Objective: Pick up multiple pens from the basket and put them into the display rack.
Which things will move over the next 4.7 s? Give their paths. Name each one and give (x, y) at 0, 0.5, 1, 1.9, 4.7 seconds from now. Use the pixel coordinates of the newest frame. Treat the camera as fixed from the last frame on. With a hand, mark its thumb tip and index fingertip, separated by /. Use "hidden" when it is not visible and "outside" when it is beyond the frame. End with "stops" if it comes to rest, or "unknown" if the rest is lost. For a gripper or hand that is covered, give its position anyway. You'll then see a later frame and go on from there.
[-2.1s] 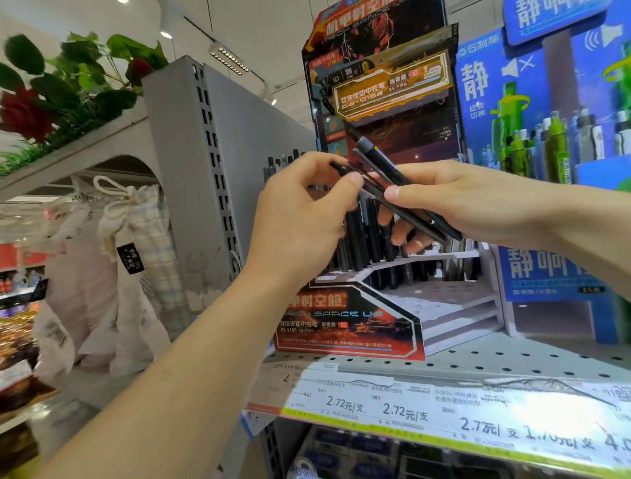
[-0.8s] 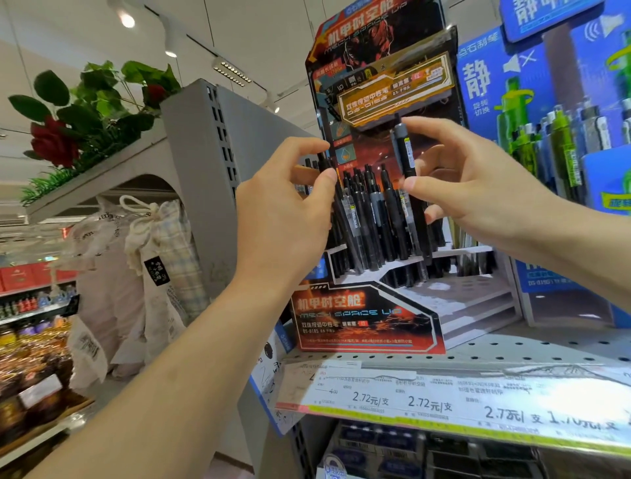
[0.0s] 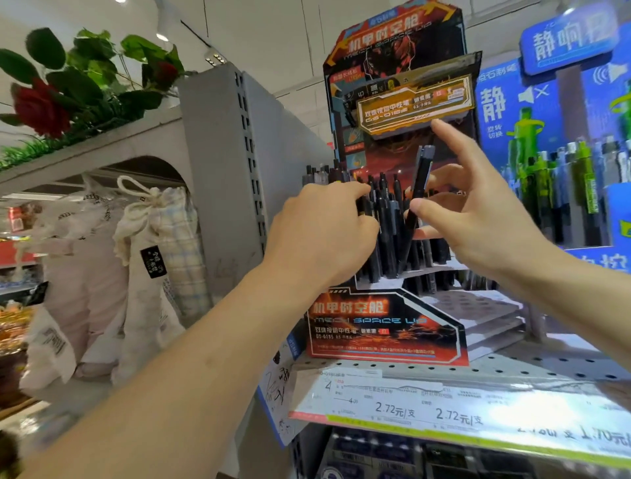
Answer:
black pen with grey clip: (414, 205) (394, 211) (392, 218) (392, 232) hidden
left hand: (365, 210)/(374, 172) (375, 262)/(330, 208) (371, 271)/(332, 211) (347, 272)/(310, 225) unknown
right hand: (408, 198)/(431, 111) (388, 204)/(393, 125) (386, 213)/(382, 141) (416, 290)/(422, 204) unknown

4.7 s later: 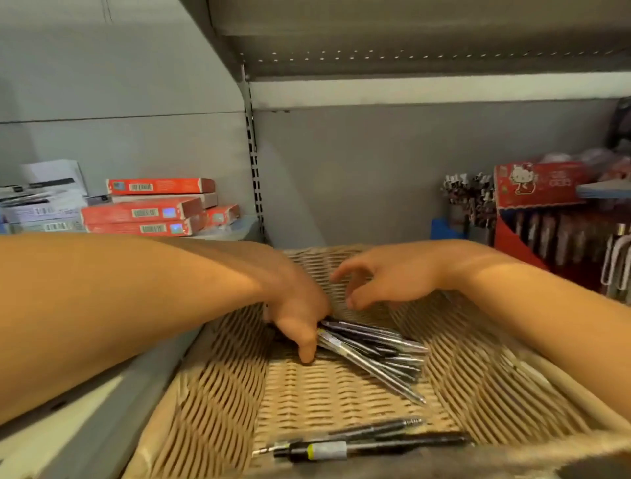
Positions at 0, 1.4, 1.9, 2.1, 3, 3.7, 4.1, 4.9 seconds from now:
bunch of black and clear pens: (360, 351) (363, 277) (376, 283) (381, 283) (376, 283) (374, 291) (375, 289) (373, 278)
left hand: (316, 350)/(319, 329) (351, 244)/(360, 202) (319, 332)/(331, 305) (305, 328)/(298, 325) (324, 296)/(337, 289) (312, 342)/(321, 334) (328, 298)/(333, 297) (342, 374)/(324, 348)
right hand: (337, 302)/(321, 276) (344, 280)/(331, 255) (349, 285)/(348, 285) (345, 278)/(346, 283) (348, 290)/(351, 287) (347, 301)/(344, 290) (345, 296)/(347, 291) (358, 294)/(357, 286)

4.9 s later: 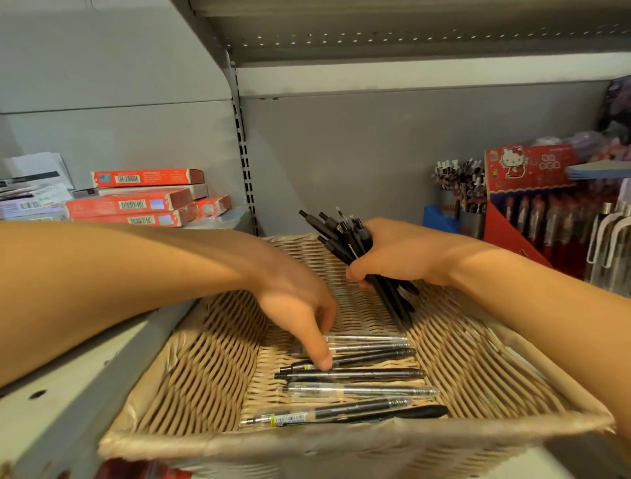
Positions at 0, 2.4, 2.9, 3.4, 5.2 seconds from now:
left hand: (337, 360)/(320, 337) (331, 292)/(306, 303) unknown
right hand: (352, 281)/(351, 273) (346, 279)/(345, 269) (337, 284)/(327, 260) (340, 282)/(330, 261) (340, 267)/(333, 237)

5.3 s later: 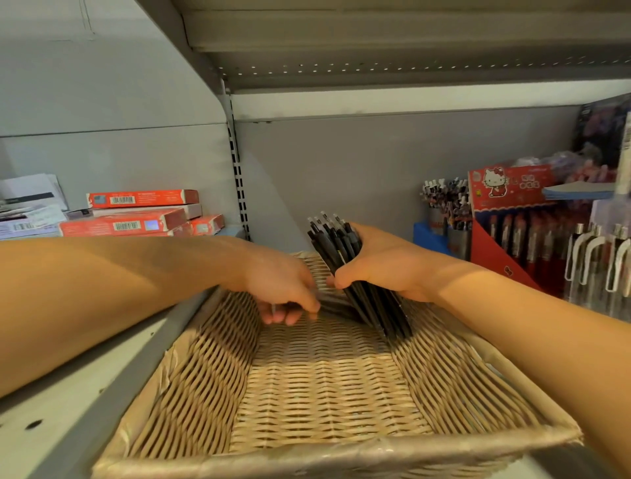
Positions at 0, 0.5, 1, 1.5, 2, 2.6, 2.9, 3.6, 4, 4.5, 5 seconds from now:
bunch of black and clear pens: (359, 277) (358, 273) (356, 246) (115, 153) (39, 220) (64, 231) (81, 230) hidden hidden hidden hidden
left hand: (317, 308)/(311, 319) (324, 269)/(334, 285) (353, 202)/(356, 226) (65, 21)/(126, 101) outside/(30, 73) outside/(68, 100) outside/(107, 142) unknown
right hand: (335, 285)/(326, 258) (328, 293)/(320, 237) (330, 251)/(330, 217) (71, 136)/(86, 84) outside/(7, 134) outside/(15, 215) (26, 269)/(37, 225) unknown

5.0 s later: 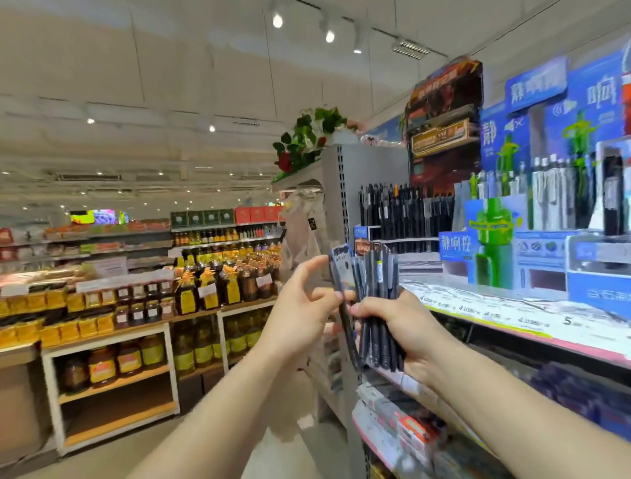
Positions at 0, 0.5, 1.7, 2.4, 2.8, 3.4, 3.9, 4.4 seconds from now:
bunch of black and clear pens: (377, 306) (393, 210) (430, 193) (402, 223) (397, 223) (417, 215) (412, 215) (405, 218)
black pen: (346, 316) (375, 213) (372, 217) (375, 220) (375, 220) (375, 220) hidden hidden
black pen with grey clip: hidden hidden (419, 190) (392, 216) (388, 216) (372, 206) (368, 215) (383, 220)
clear pen: hidden hidden hidden hidden hidden (407, 202) (399, 205) (392, 205)
clear pen: hidden hidden hidden hidden hidden (409, 198) (402, 201) (395, 204)
left hand: (339, 292)/(332, 256) (375, 210)/(371, 181) (377, 206)/(374, 194) (371, 210)/(376, 194) (390, 198)/(391, 186) (362, 189)/(353, 174) (364, 198)/(363, 190) (380, 211)/(387, 189)
right hand: (349, 317)/(340, 306) (376, 216)/(380, 205) (409, 202)/(425, 191) (385, 231)/(394, 226) (383, 233)/(389, 224) (401, 220)/(408, 214) (397, 221)/(402, 216) (386, 227)/(395, 220)

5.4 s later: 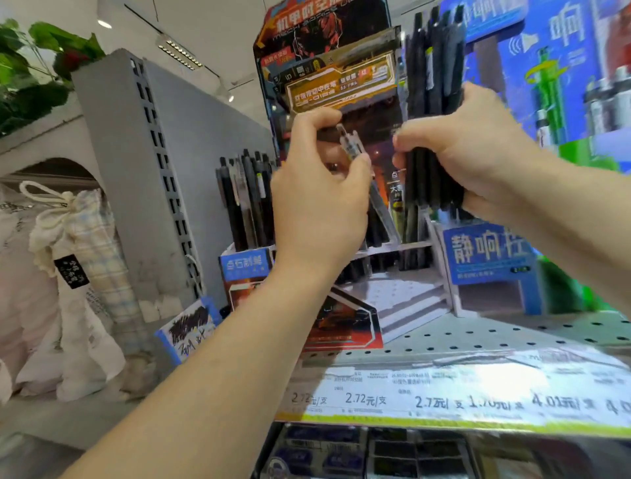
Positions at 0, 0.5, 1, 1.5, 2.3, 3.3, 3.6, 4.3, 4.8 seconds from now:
bunch of black and clear pens: (434, 114) (427, 142) (420, 150) (414, 157) (438, 124) (395, 166) (393, 164) (419, 146) (419, 149)
clear pen: (371, 188) (410, 226) hidden hidden hidden hidden hidden hidden hidden
clear pen: hidden hidden (391, 155) (377, 173) (398, 226) hidden hidden (401, 233) (401, 233)
black pen: hidden hidden hidden hidden hidden (375, 168) (364, 173) (373, 209) (384, 221)
left hand: (361, 151)/(345, 116) (385, 194)/(402, 165) (360, 174)/(362, 131) (363, 159)/(338, 130) (380, 197)/(387, 167) (362, 160)/(365, 137) (358, 162)/(337, 128) (365, 201)/(363, 139) (370, 184)/(384, 151)
right hand: (393, 149)/(400, 127) (394, 159)/(403, 128) (386, 174)/(389, 150) (379, 174)/(392, 141) (398, 146)/(417, 108) (356, 184)/(354, 153) (354, 184)/(353, 155) (378, 153)/(400, 125) (383, 157)/(399, 132)

